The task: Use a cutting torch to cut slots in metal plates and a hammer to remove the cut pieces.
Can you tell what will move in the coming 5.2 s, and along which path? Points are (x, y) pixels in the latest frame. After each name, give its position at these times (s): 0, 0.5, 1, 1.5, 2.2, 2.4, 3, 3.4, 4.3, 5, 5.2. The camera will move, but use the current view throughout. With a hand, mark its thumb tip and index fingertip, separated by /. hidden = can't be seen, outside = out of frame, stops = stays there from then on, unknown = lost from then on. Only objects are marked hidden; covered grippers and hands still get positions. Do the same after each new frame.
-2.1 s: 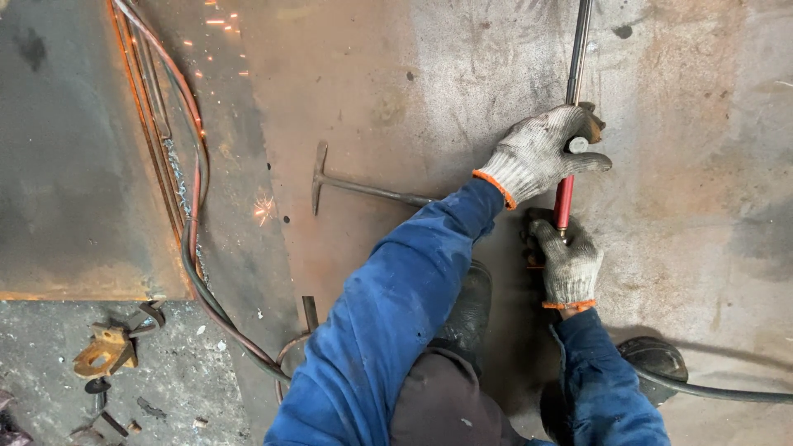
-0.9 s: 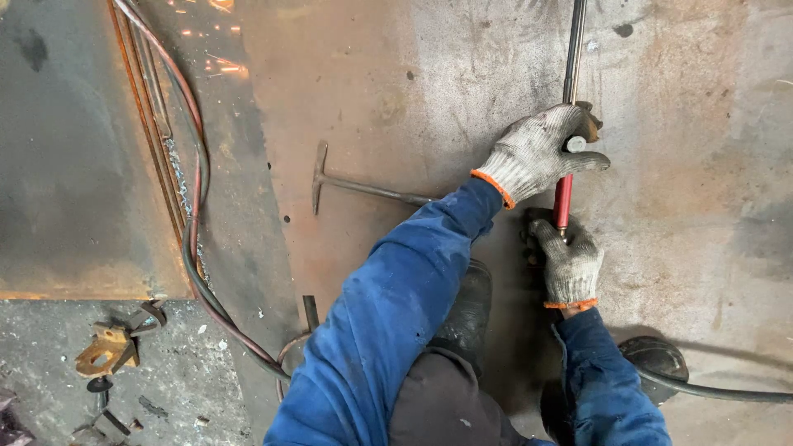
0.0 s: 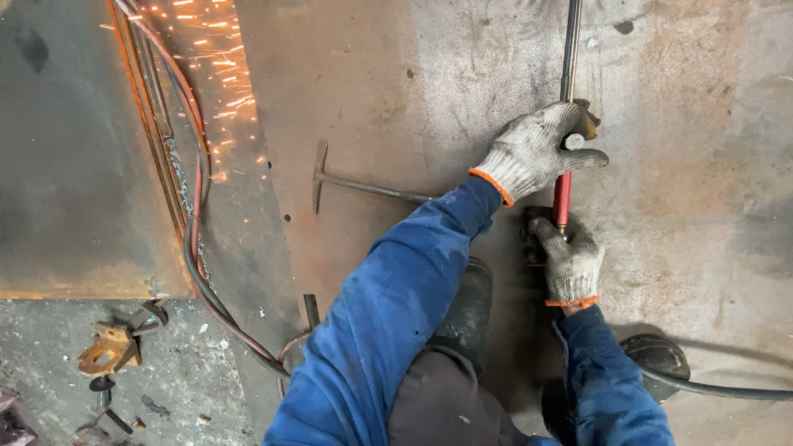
cutting torch with red handle: (571, 142) (571, 145) (593, 133) (680, 121) (584, 150) stops
left hand: (606, 162)/(588, 132) (605, 165)/(587, 134) (573, 161)/(568, 134) (414, 186)/(392, 208) (606, 182)/(599, 117) (598, 172)/(597, 125) (588, 160)/(605, 129) stops
right hand: (539, 222)/(546, 224) (539, 224)/(544, 226) (557, 227)/(556, 213) (610, 225)/(595, 212) (547, 231)/(547, 221) (546, 230)/(547, 221) (544, 228)/(549, 221) stops

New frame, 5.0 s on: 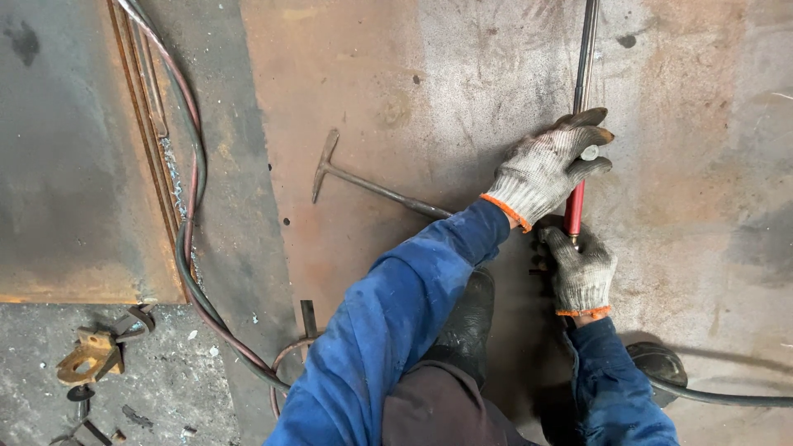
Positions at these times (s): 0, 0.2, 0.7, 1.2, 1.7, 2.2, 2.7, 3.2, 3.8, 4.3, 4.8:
cutting torch with red handle: (586, 154) (587, 153) (588, 154) (590, 154) (593, 153) (594, 153) (595, 154) (597, 155) (600, 155) (590, 156) (522, 139)
left hand: (597, 164)/(609, 137) (596, 163)/(610, 137) (601, 167)/(609, 140) (606, 167)/(613, 139) (609, 167)/(616, 139) (613, 170)/(616, 139) (611, 167)/(618, 139) (613, 167)/(620, 139) (616, 167)/(624, 140) (609, 167)/(630, 142) (479, 221)/(475, 188)
right hand: (549, 232)/(555, 224) (549, 232)/(556, 224) (550, 232)/(554, 225) (553, 232)/(558, 229) (553, 232)/(557, 224) (552, 232)/(559, 224) (553, 231)/(558, 226) (553, 231)/(559, 225) (554, 231)/(561, 225) (556, 233)/(566, 228) (522, 242)/(520, 219)

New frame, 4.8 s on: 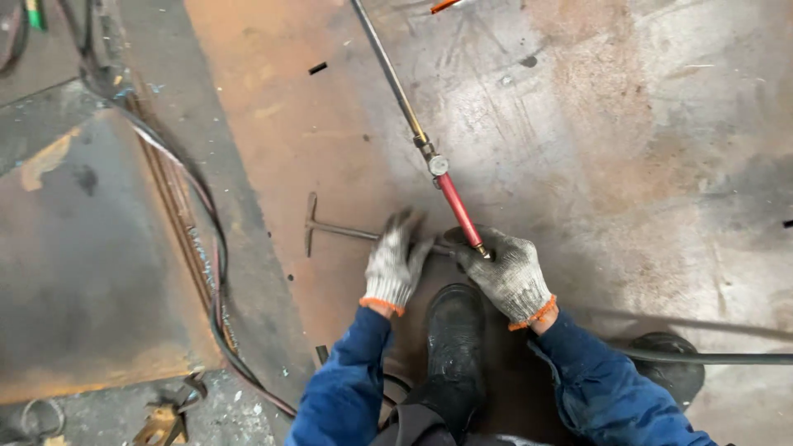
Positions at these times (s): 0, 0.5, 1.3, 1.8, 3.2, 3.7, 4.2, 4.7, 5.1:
cutting torch with red handle: (436, 165) (374, 195) (23, 392) (52, 401) (375, 185) (389, 188) (389, 190) (378, 194) (381, 194)
metal chipping hammer: (356, 233) (322, 263) (227, 351) (154, 418) (340, 232) stops
left hand: (429, 241)/(421, 213) (344, 273)/(329, 259) unknown
right hand: (459, 252)/(456, 232) (418, 273)/(412, 254) (178, 402)/(172, 370) (198, 397)/(184, 369) (396, 258)/(414, 242) (397, 254)/(409, 250) (398, 255)/(413, 248) (394, 257)/(409, 244) (390, 258)/(404, 242)

